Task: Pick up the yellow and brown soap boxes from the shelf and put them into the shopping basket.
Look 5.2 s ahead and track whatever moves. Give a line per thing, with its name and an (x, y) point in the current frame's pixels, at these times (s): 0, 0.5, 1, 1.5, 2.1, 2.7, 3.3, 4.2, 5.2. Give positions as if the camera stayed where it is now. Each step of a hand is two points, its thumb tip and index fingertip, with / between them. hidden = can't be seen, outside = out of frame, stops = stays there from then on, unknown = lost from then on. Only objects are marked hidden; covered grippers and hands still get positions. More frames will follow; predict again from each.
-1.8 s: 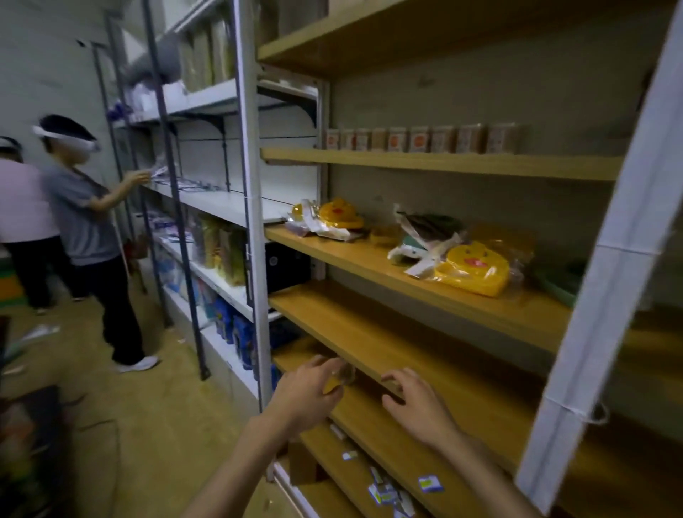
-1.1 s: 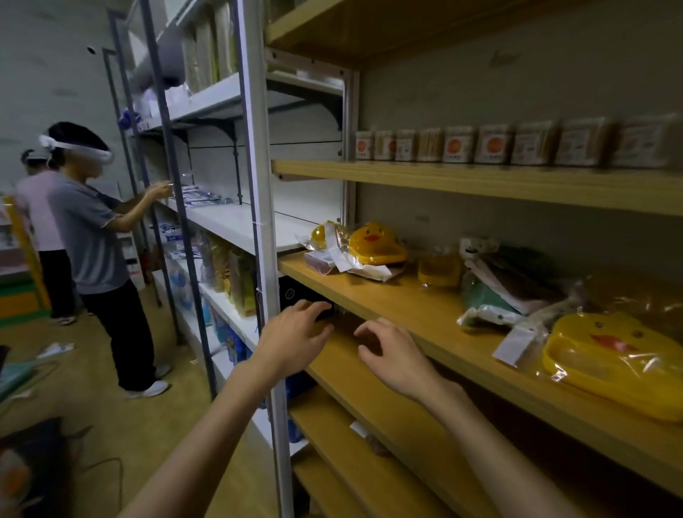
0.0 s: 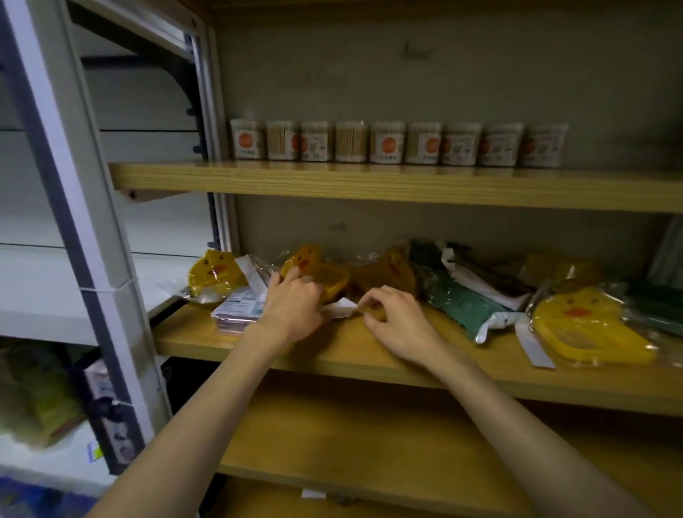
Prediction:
yellow duck soap box: (317, 273) (317, 273) (330, 273) (329, 274) (344, 277) (351, 278) (345, 265) (499, 337) outside
dark brown soap box: (489, 282) (489, 282) (489, 282) (489, 282) (467, 265) (454, 258) (441, 272) (665, 364) outside
left hand: (335, 305)/(323, 296) (338, 309)/(332, 294) (323, 297)/(324, 286) (318, 272)/(304, 281) (323, 281)/(303, 266) (331, 279)/(314, 274) (325, 253)/(304, 258) (481, 356)/(472, 340) outside
right hand: (363, 312)/(356, 304) (433, 288)/(425, 267) (504, 277)/(523, 279) (497, 276)/(525, 278) (495, 252)/(513, 266) (482, 252)/(480, 251) (468, 274)/(468, 270) outside outside

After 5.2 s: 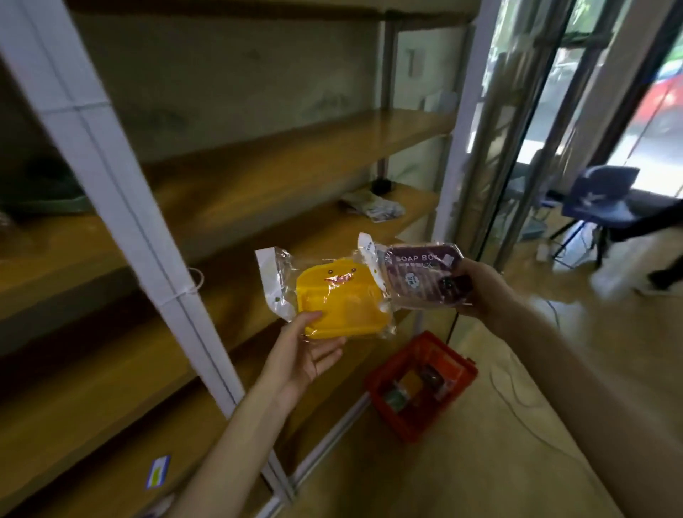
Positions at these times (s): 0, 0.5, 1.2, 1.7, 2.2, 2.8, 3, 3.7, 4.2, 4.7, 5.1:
yellow duck soap box: (339, 299) (401, 250) (442, 233) (463, 239) (446, 297) (427, 359) (425, 366) (423, 373) stops
dark brown soap box: (423, 274) (456, 249) (474, 234) (488, 245) (460, 291) (448, 350) (445, 357) (443, 361) (443, 364) stops
left hand: (326, 314)/(320, 309) (383, 279)/(376, 280) (416, 266)/(409, 269) (438, 278)/(428, 284) (431, 323)/(425, 325) (416, 372)/(412, 375) (415, 378)/(414, 378) (415, 387)/(412, 387) (408, 382)/(421, 388) (425, 381)/(426, 389) (427, 386)/(427, 384)
right hand: (452, 273)/(445, 273) (482, 268)/(475, 262) (475, 246)/(467, 252) (481, 266)/(474, 273) (458, 304)/(450, 304) (452, 352)/(444, 350) (449, 359)/(441, 357) (446, 372)/(442, 371) (446, 377)/(441, 376) (439, 377)/(434, 378) (430, 370)/(429, 367)

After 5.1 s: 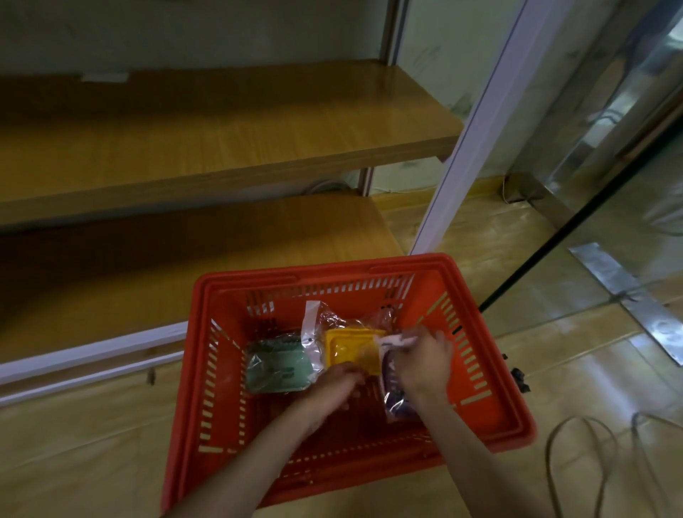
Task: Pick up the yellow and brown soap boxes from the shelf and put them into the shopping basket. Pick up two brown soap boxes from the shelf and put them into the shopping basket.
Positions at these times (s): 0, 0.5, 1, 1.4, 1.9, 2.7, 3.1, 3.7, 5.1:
dark brown soap box: (397, 374) (414, 358) (407, 346) (407, 356) stops
left hand: (364, 379)/(370, 376) (332, 391)/(348, 354) (334, 396)/(350, 355) (333, 372)/(339, 348) (291, 205)/(310, 168) unknown
right hand: (396, 348)/(400, 339) (389, 403)/(397, 358) (389, 390)/(394, 348) (392, 377)/(393, 341) (348, 217)/(328, 194) unknown

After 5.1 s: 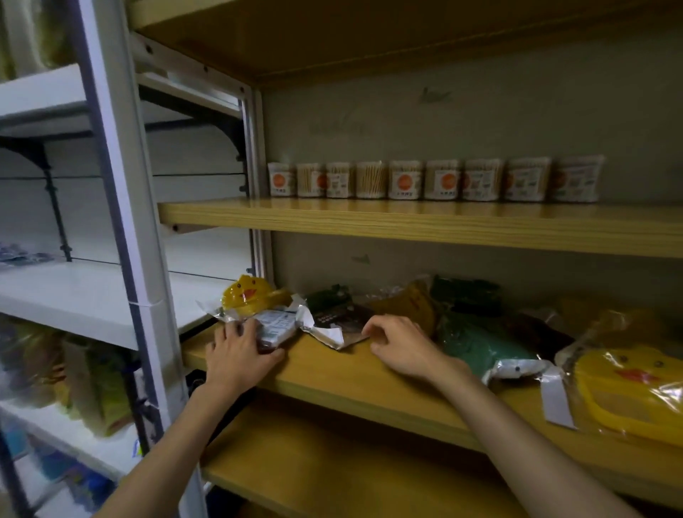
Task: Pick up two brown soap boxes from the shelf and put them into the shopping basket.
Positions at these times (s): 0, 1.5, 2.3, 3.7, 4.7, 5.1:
pinkish brown soap box: (269, 328) (237, 303) (295, 330) hidden hidden hidden
dark brown soap box: (344, 324) (341, 340) (400, 357) hidden hidden hidden
left hand: (285, 349)/(260, 321) (232, 301)/(239, 304) (288, 324)/(289, 318) unknown
right hand: (371, 342)/(359, 332) (348, 345)/(384, 336) (406, 373)/(415, 358) unknown

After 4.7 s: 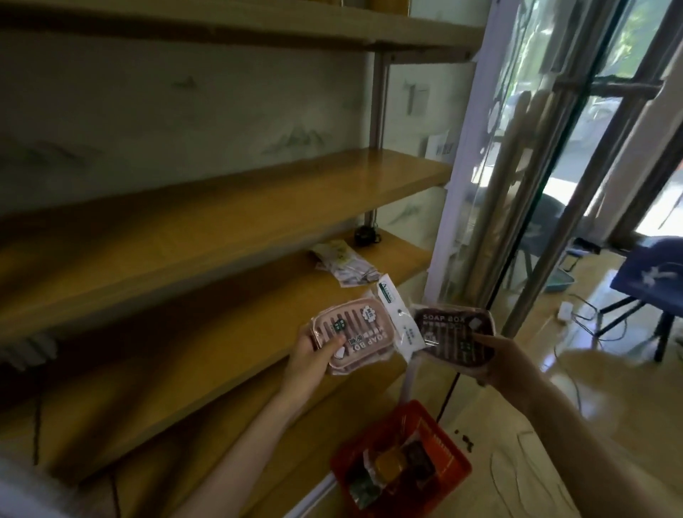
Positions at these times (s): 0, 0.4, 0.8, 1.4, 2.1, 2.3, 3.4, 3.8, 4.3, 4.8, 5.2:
pinkish brown soap box: (354, 333) (404, 333) (409, 370) (414, 416) (408, 446) (410, 450) (410, 452) (410, 451) stops
dark brown soap box: (452, 335) (525, 306) (514, 327) (465, 359) (444, 434) (445, 441) (437, 449) (423, 447) stops
left hand: (345, 335)/(333, 323) (397, 338)/(377, 334) (399, 380)/(387, 380) (411, 429)/(396, 421) (408, 456)/(407, 455) (411, 464)/(409, 460) (419, 467)/(418, 472) (410, 460)/(416, 463) (414, 449)/(416, 452) (413, 455)/(401, 452) (413, 458)/(409, 449)
right hand: (471, 340)/(460, 335) (480, 313)/(471, 319) (478, 346)/(465, 333) (453, 368)/(446, 357) (436, 426)/(431, 419) (435, 430)/(431, 424) (433, 452)/(433, 440) (422, 450)/(422, 433) (421, 446)/(426, 434) (416, 442)/(419, 429) (420, 442)/(420, 432)

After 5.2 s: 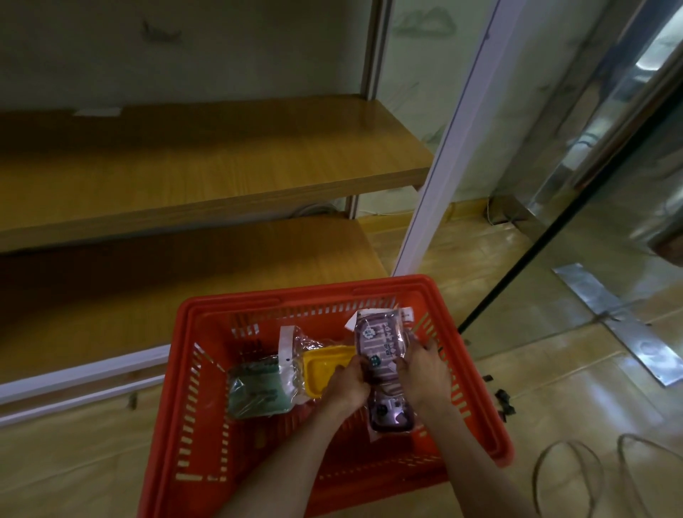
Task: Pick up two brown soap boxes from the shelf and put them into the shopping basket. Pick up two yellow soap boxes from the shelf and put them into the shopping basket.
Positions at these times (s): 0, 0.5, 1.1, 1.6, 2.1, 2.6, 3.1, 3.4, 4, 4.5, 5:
dark brown soap box: (381, 343) (385, 352) (441, 334) (441, 334) (441, 334) hidden hidden hidden hidden hidden hidden
left hand: (372, 381)/(375, 363) (371, 386)/(366, 361) (327, 353)/(337, 330) unknown
right hand: (402, 359)/(411, 343) (392, 363)/(400, 350) (398, 360)/(383, 341) unknown

